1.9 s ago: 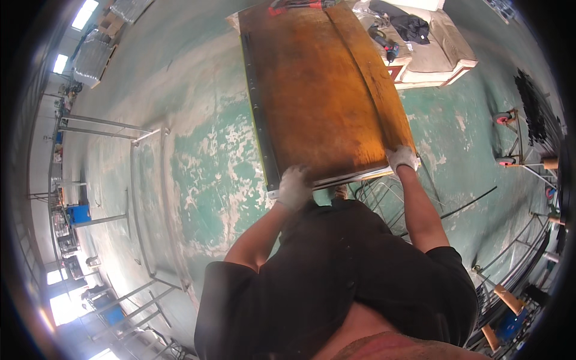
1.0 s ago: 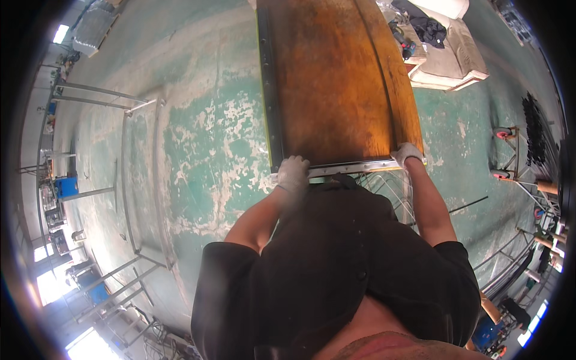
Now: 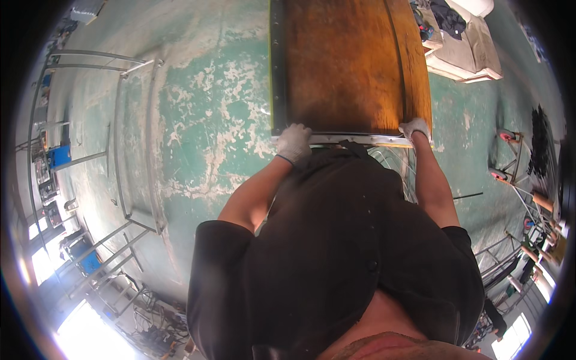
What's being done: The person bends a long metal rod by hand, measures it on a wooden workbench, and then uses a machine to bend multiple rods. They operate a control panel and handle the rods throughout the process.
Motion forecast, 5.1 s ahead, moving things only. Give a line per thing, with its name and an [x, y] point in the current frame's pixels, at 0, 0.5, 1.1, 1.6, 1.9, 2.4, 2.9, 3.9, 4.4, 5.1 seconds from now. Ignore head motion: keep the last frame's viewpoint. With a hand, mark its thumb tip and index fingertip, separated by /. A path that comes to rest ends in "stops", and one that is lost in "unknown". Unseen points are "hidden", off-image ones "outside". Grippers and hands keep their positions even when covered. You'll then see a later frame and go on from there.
U-shaped bent metal rod: [353, 134] [359, 143] [283, 149] [329, 142] [343, 136] [352, 130] [354, 133] [351, 132] stops
tape measure: hidden [426, 132] [329, 129] hidden hidden hidden hidden hidden hidden [457, 119]
left hand: [305, 142]/[308, 135] [357, 103]/[355, 94] [266, 60]/[267, 6] [270, 96]/[267, 92] [288, 96]/[280, 92] [307, 127]/[308, 118] [314, 145]/[308, 132] [312, 145]/[304, 133] [303, 141]/[305, 133] [308, 143]/[301, 132]
right hand: [403, 127]/[410, 127] [408, 135]/[409, 127] [315, 123]/[318, 120] [392, 125]/[391, 123] [403, 123]/[406, 122] [403, 124]/[408, 126] [404, 121]/[411, 121] [401, 127]/[407, 125] [401, 128]/[406, 126] [448, 117]/[456, 103]

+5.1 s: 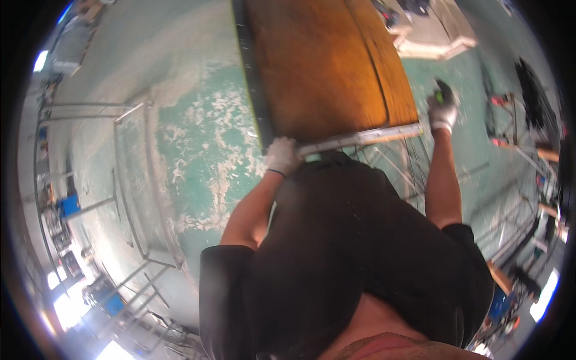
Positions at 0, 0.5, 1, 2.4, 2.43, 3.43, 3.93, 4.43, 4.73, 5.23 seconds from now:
U-shaped bent metal rod: [337, 136] [341, 135] [330, 138] [336, 139] [336, 138] [282, 182] [275, 184] [330, 151] [337, 136] [335, 138]
tape measure: [439, 95] [353, 89] [341, 95] stops
left hand: [300, 156]/[292, 147] [287, 157]/[291, 147] [299, 160]/[294, 148] [301, 159]/[297, 150] [302, 159]/[297, 149] [314, 56]/[321, 55] [188, 105]/[186, 69] [266, 133]/[263, 125] [270, 127]/[269, 112] [295, 154]/[296, 148]
right hand: [430, 96]/[434, 81] [354, 96]/[349, 78] [347, 144]/[345, 136] [389, 105]/[389, 97] [389, 104]/[389, 97] [319, 94]/[321, 92] [316, 116]/[315, 123] [387, 104]/[389, 106] [385, 95]/[387, 90] [363, 134]/[365, 133]

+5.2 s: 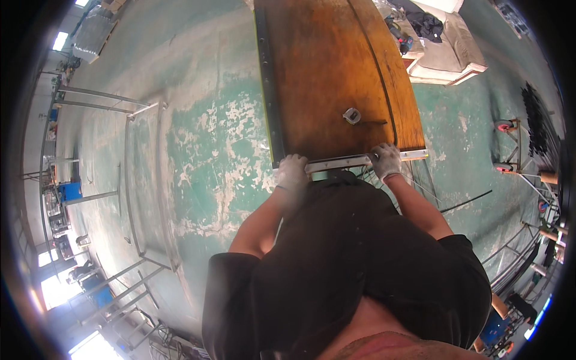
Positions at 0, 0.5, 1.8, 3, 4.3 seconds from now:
U-shaped bent metal rod: [344, 157] [344, 156] [308, 136] [380, 121] [344, 163]
tape measure: [352, 115] [352, 115] [227, 121] [208, 34] [232, 26]
left hand: [304, 170]/[305, 164] [307, 174]/[311, 166] [222, 103]/[239, 107] [213, 39]/[210, 45] [239, 27]/[236, 34]
right hand: [370, 155]/[373, 154] [377, 151]/[379, 151] [230, 121]/[225, 106] [354, 5]/[357, 7] [366, 36]/[384, 31]

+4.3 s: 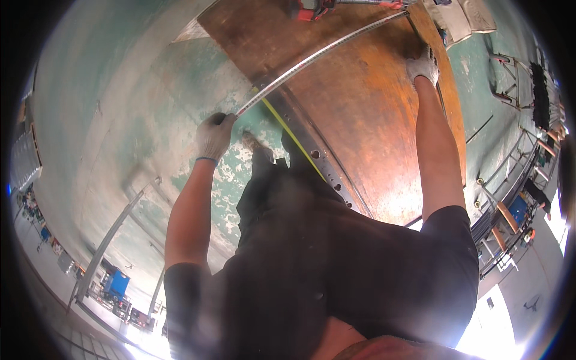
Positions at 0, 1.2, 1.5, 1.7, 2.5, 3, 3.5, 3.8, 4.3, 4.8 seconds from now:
U-shaped bent metal rod: [414, 221] [419, 204] [417, 204] [414, 205] [407, 207] [409, 204] [408, 205] [408, 205] [405, 207] [406, 209]
tape measure: [221, 121] [287, 214] [305, 232] [314, 241] [330, 247] [335, 244] [335, 244] [335, 244] [356, 235] [371, 227]
left hand: [232, 114]/[228, 119] [296, 208]/[291, 208] [311, 227]/[305, 226] [319, 235]/[313, 234] [334, 242]/[327, 240] [341, 240]/[334, 238] [342, 241]/[334, 238] [341, 240]/[333, 237] [361, 230]/[354, 226] [377, 220]/[367, 214]
right hand: [408, 55]/[429, 44] [415, 212]/[422, 206] [410, 211]/[419, 205] [411, 213]/[418, 206] [408, 207]/[414, 201] stops

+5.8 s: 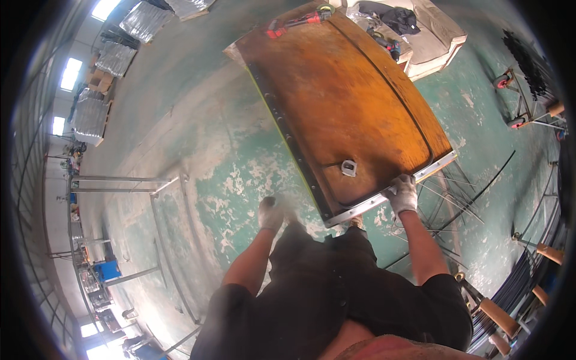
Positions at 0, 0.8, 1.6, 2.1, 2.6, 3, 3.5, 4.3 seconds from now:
U-shaped bent metal rod: [389, 187] [410, 178] [410, 178] [410, 178] [395, 193] [397, 194] [399, 187] [416, 168]
red cordless power tool: [297, 22] [297, 22] [298, 24] [288, 13] stops
left hand: [281, 202]/[273, 198] [225, 165]/[226, 164] [203, 122]/[203, 122] [231, 71]/[232, 72] [261, 60]/[262, 59] [277, 83]/[279, 82] [280, 116]/[284, 115] [321, 136]/[323, 137]
right hand: [386, 194]/[392, 184] [320, 135]/[338, 131] [301, 27]/[308, 36] [288, 24]/[299, 30] [284, 99]/[289, 98] [286, 128]/[296, 127] [302, 140]/[309, 138] [417, 173]/[420, 169]

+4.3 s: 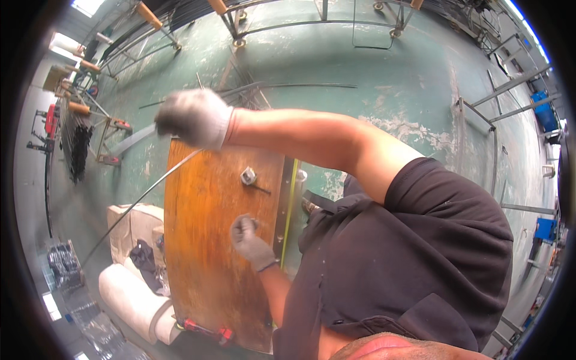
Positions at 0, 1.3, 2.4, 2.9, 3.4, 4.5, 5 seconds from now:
U-shaped bent metal rod: [205, 146] [382, 54] [379, 31] [360, 20] [456, 52] [516, 73] [539, 84]
U-shaped bent metal rod: [372, 48] [372, 48] [373, 46] [347, 38] [451, 64] [513, 84] [537, 108]
left hand: [244, 218]/[245, 217] outside outside outside/[339, 0] [435, 16]/[434, 15] [484, 6]/[485, 9] [499, 42]/[500, 44]
right hand: [167, 131]/[163, 132] [425, 5]/[424, 6] [401, 2]/[402, 2] [402, 3]/[401, 5] outside [523, 66]/[523, 65] [537, 71]/[538, 72]

